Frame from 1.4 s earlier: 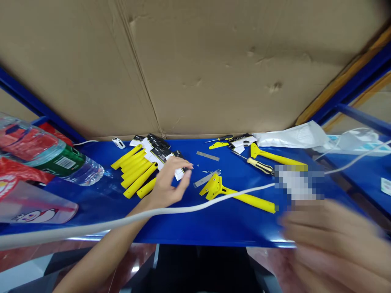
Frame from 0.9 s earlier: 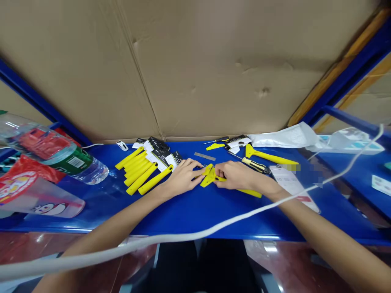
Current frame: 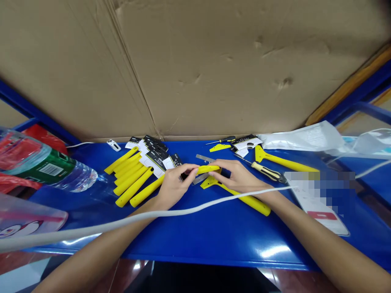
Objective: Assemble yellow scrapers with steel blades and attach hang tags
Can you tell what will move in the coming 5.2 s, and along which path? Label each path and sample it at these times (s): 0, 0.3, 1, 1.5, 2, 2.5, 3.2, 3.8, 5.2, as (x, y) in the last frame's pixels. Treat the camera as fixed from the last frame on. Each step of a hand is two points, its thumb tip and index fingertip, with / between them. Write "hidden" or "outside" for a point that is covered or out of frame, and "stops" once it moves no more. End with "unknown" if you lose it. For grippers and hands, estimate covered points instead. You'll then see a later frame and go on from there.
yellow scraper handle: (239, 195) (239, 195) (239, 195) (239, 195) (239, 195) (248, 205) (246, 196) (248, 199) (237, 203)
yellow clamp plate: (208, 169) (203, 168) (203, 176) (207, 176) (212, 174) (211, 173) (238, 142) (232, 146) (231, 147)
steel blade: (200, 178) (200, 178) (200, 178) (200, 178) hidden hidden (212, 182) (210, 172) (217, 170)
left hand: (197, 170)/(200, 169) (197, 165)/(197, 165) (201, 169)/(198, 167) (205, 173)/(202, 169) (201, 176)/(204, 179) (201, 180)/(202, 177) (201, 182)/(199, 184) (199, 172)/(196, 177) (211, 180)/(210, 175)
right hand: (210, 173)/(204, 170) (214, 171)/(211, 170) (214, 174)/(212, 168) (211, 177)/(210, 178) (215, 174)/(216, 174) (212, 176)/(213, 178) (236, 141)/(240, 152) (230, 146)/(235, 156) (230, 147)/(228, 151)

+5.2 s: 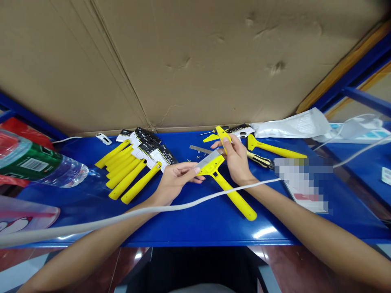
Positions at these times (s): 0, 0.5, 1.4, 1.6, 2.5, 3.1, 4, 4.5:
yellow scraper handle: (228, 188) (210, 175) (221, 176) (230, 165) (229, 176) (216, 205) (215, 194) (214, 193)
yellow clamp plate: (223, 137) (221, 145) (226, 146) (248, 136) (231, 143) (207, 150) (206, 163) (207, 163)
steel blade: (208, 159) (196, 143) (206, 149) (224, 133) (216, 145) (212, 168) hidden hidden
left hand: (203, 168)/(202, 164) (187, 152)/(185, 150) (189, 153)/(193, 146) (178, 145)/(184, 147) (209, 148)/(206, 150) (207, 168)/(205, 162) (200, 156)/(202, 155) (201, 159)/(201, 155)
right hand: (222, 135)/(220, 141) (208, 147)/(217, 157) (203, 152)/(210, 159) (220, 136)/(230, 147) (209, 150)/(211, 152) (210, 151)/(210, 147) (203, 161)/(205, 160) (206, 159)/(207, 159)

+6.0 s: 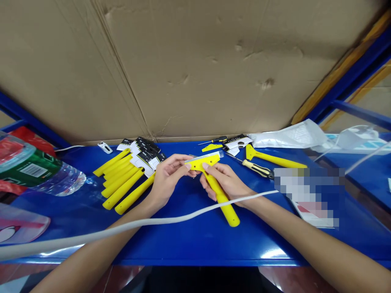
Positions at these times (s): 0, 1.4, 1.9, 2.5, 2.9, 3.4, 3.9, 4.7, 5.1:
yellow scraper handle: (219, 191) (226, 203) (227, 205) (227, 205) (227, 206) (240, 176) (228, 192) (224, 204) (229, 186)
yellow clamp plate: (203, 163) (207, 172) (207, 173) (208, 173) (209, 173) (237, 148) (213, 162) (206, 175) (221, 157)
steel blade: (205, 156) (209, 165) (209, 167) (210, 166) (210, 166) (238, 141) (213, 157) (205, 169) (221, 152)
left hand: (193, 165)/(192, 160) (197, 168)/(201, 169) (196, 170)/(203, 169) (197, 169)/(204, 169) (196, 170)/(204, 170) (195, 177)/(194, 177) (193, 165)/(194, 167) (201, 179)/(200, 172) (190, 165)/(190, 163)
right hand: (201, 163)/(203, 183) (204, 171)/(207, 187) (201, 175)/(210, 192) (202, 177)/(208, 190) (202, 178)/(207, 188) (230, 146)/(227, 158) (209, 164)/(211, 175) (200, 178)/(206, 191) (215, 159)/(216, 168)

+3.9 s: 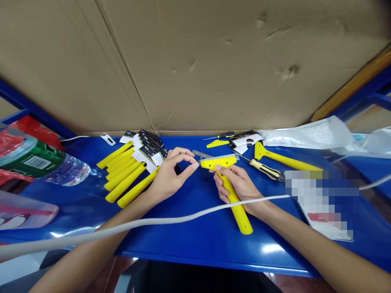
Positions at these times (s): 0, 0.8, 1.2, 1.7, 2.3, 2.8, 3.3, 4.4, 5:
yellow scraper handle: (233, 196) (227, 208) (235, 190) (230, 202) (228, 218) (226, 221) (228, 223) (231, 193) (238, 194)
yellow clamp plate: (218, 163) (209, 175) (228, 158) (213, 169) (204, 183) (198, 191) (197, 193) (231, 158) (242, 152)
steel blade: (218, 157) (208, 169) (228, 152) (214, 163) (210, 173) (207, 177) (206, 179) (233, 152) (244, 145)
left hand: (196, 164)/(197, 165) (204, 179)/(203, 172) (193, 162)/(194, 161) (191, 168)/(191, 169) (207, 180)/(205, 181) (209, 185)/(208, 179) (211, 189)/(209, 179) (214, 185)/(229, 162) (236, 182)/(247, 155)
right hand: (213, 165)/(215, 176) (203, 179)/(208, 192) (220, 160)/(221, 168) (208, 170)/(210, 179) (199, 191)/(203, 199) (196, 196)/(207, 212) (196, 200)/(206, 213) (226, 163)/(222, 175) (233, 159)/(232, 166)

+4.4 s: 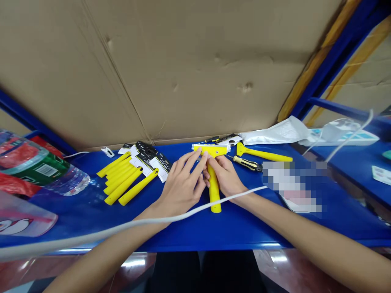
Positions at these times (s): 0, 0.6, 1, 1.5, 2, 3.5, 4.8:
yellow scraper handle: (213, 179) (220, 180) (211, 156) (162, 161) (173, 180) (181, 197) (176, 187)
yellow clamp plate: (210, 151) (218, 145) (218, 140) hidden hidden hidden hidden
steel blade: (211, 146) (218, 140) (221, 135) (178, 130) (191, 153) (195, 163) (195, 161)
small silver screw: hidden hidden hidden hidden (209, 167) (198, 175) (191, 162)
left hand: (200, 175)/(209, 155) (216, 170)/(223, 148) (212, 165)/(224, 144) (169, 149)/(169, 130) (181, 174)/(184, 156) (197, 191)/(198, 177) (188, 180)/(190, 165)
right hand: (205, 152)/(205, 166) (211, 150)/(213, 159) (207, 155)/(203, 157) (211, 168)/(208, 163) (209, 167)/(211, 168) (198, 171)/(200, 172) (211, 152)/(221, 149)

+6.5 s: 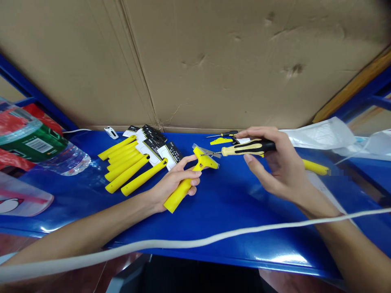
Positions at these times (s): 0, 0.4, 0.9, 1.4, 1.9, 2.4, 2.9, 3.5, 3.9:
black and cream screwdriver: (247, 148) (253, 150) (251, 156) (252, 157) (255, 155) (260, 156) (256, 153) (252, 153) (252, 154)
right hand: (242, 159)/(244, 135) (239, 161)/(255, 133) (234, 163)/(250, 147) (234, 161)/(251, 152) (234, 160)/(256, 146) (235, 163)/(262, 144) (238, 162)/(261, 139) (232, 163)/(253, 141) (232, 160)/(257, 141)

